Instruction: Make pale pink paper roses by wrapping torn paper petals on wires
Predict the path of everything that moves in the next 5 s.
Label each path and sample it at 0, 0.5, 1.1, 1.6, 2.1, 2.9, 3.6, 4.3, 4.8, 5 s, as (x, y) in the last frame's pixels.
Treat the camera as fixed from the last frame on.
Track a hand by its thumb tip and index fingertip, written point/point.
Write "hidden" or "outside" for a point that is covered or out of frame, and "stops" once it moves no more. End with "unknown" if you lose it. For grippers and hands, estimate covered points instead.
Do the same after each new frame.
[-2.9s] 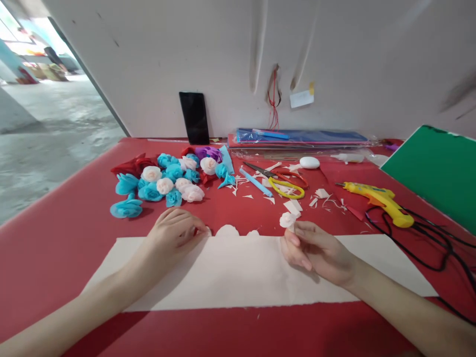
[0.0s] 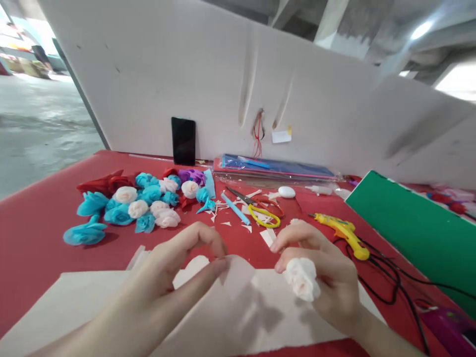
pale pink paper rose on wire: (302, 279) (310, 276) (317, 264) (301, 263) (291, 258) (273, 239) (281, 229) (277, 233) (276, 237) (276, 238)
pale pink paper petal: (222, 253) (272, 247) (284, 241) (282, 243) (279, 241) (263, 227) (269, 234) (267, 237) (269, 241) (270, 243)
right hand: (288, 268)/(275, 281) (298, 275)/(270, 281) (305, 270)/(280, 253) (292, 262)/(265, 250) (280, 250)/(260, 255) (269, 249)/(263, 258) (279, 236)/(276, 254) (277, 244)/(272, 260) (279, 251)/(275, 267) (279, 252)/(274, 272)

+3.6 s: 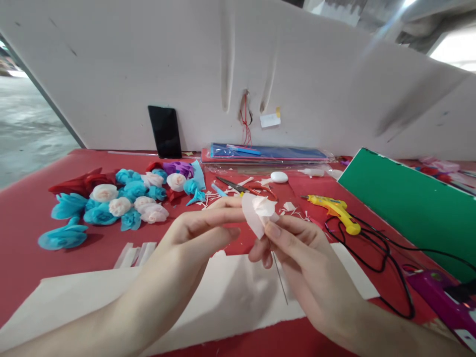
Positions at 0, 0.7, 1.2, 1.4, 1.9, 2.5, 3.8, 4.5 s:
pale pink paper rose on wire: (264, 209) (260, 214) (259, 219) (259, 220) (256, 224) (257, 225) (235, 250) (233, 255)
pale pink paper petal: (252, 216) (250, 220) (252, 224) (253, 225) (252, 229) (253, 230) (236, 249) (234, 254)
left hand: (245, 227)/(263, 228) (257, 226)/(254, 269) (263, 231)/(263, 274) (263, 233)/(263, 267) (267, 236)/(255, 242) (255, 238)/(261, 240) (235, 259)/(239, 259) (234, 262)/(242, 262)
right hand: (262, 218)/(259, 235) (260, 226)/(253, 243) (262, 233)/(257, 249) (261, 234)/(256, 254) (240, 259)/(243, 254) (258, 243)/(250, 261) (249, 264)/(251, 283) (258, 271)/(252, 291)

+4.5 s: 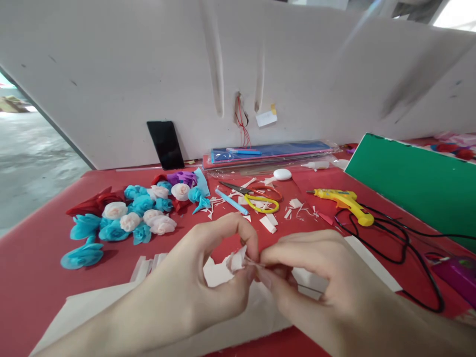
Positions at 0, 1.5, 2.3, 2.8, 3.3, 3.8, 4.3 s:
pale pink paper rose on wire: (237, 261) (240, 267) (241, 269) (242, 268) (245, 269) (243, 264) (244, 250)
pale pink paper petal: (239, 260) (241, 267) (242, 270) (243, 267) (245, 270) (243, 265) (246, 253)
left hand: (239, 268)/(246, 267) (243, 268)/(251, 277) (241, 268)/(252, 278) (243, 273)/(250, 273) (240, 275)/(252, 283) (242, 260)/(250, 273) (237, 226)/(245, 236)
right hand: (264, 275)/(260, 296) (274, 274)/(288, 304) (267, 270)/(276, 302) (268, 267)/(288, 303) (273, 269)/(287, 310) (271, 271)/(276, 300) (265, 256)/(255, 273)

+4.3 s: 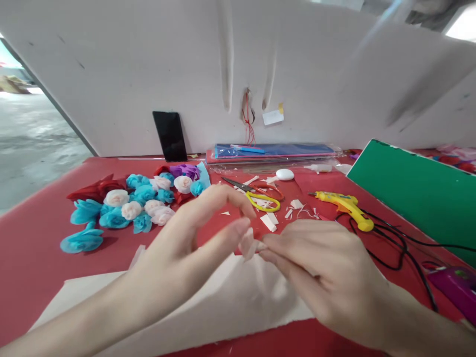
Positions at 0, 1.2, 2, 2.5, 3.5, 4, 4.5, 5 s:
pale pink paper rose on wire: (248, 245) (278, 241) (280, 232) (278, 217) (265, 236) (260, 234) (255, 238) (264, 235)
pale pink paper petal: (250, 248) (281, 234) (277, 248) (278, 225) (267, 241) (263, 239) (258, 245) (271, 251)
left hand: (244, 221)/(251, 231) (294, 271)/(287, 304) (275, 253)/(266, 274) (255, 239)/(271, 236) (246, 250)/(255, 267) (246, 245)/(249, 258) (239, 265)/(261, 270) (219, 216)/(240, 202)
right hand: (270, 252)/(259, 268) (280, 237)/(267, 250) (286, 240)/(287, 277) (275, 231)/(278, 263) (276, 245)/(270, 267) (275, 245)/(269, 273) (269, 245)/(266, 275) (279, 248)/(268, 281)

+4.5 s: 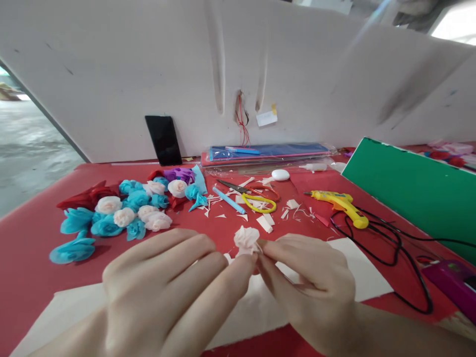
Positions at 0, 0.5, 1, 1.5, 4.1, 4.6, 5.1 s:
pale pink paper rose on wire: (247, 241) (256, 238) (260, 235) (254, 247) (249, 255) (245, 260) (229, 268)
pale pink paper petal: (250, 248) (263, 254) (274, 241) (267, 265) (257, 276) (252, 279) (240, 283)
left hand: (231, 269)/(253, 274) (209, 221)/(230, 205) (219, 227)/(244, 222) (236, 256)/(251, 212) unknown
right hand: (261, 248)/(258, 279) (270, 251)/(260, 285) (271, 248)/(265, 285) (270, 259)/(260, 276) (261, 267)/(258, 284) (259, 267)/(262, 303) (255, 272)/(251, 302)

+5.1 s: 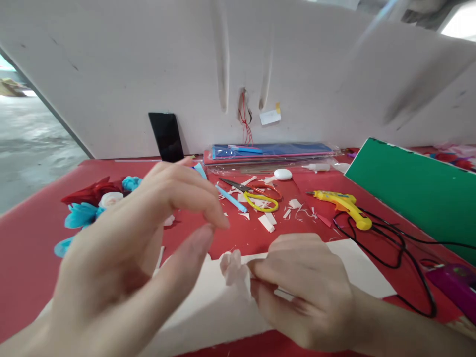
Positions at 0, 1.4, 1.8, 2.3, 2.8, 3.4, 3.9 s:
pale pink paper rose on wire: (232, 267) (247, 341) (261, 224) (272, 228) (269, 233) (264, 241) (247, 262)
pale pink paper petal: (242, 282) (266, 323) (276, 231) (291, 248) (284, 256) (283, 263) (260, 269)
right hand: (259, 272)/(254, 301) (255, 322)/(254, 346) (264, 233)/(270, 286) (277, 251)/(278, 312) (273, 259)/(265, 307) (267, 267)/(266, 301) (266, 259)/(266, 290)

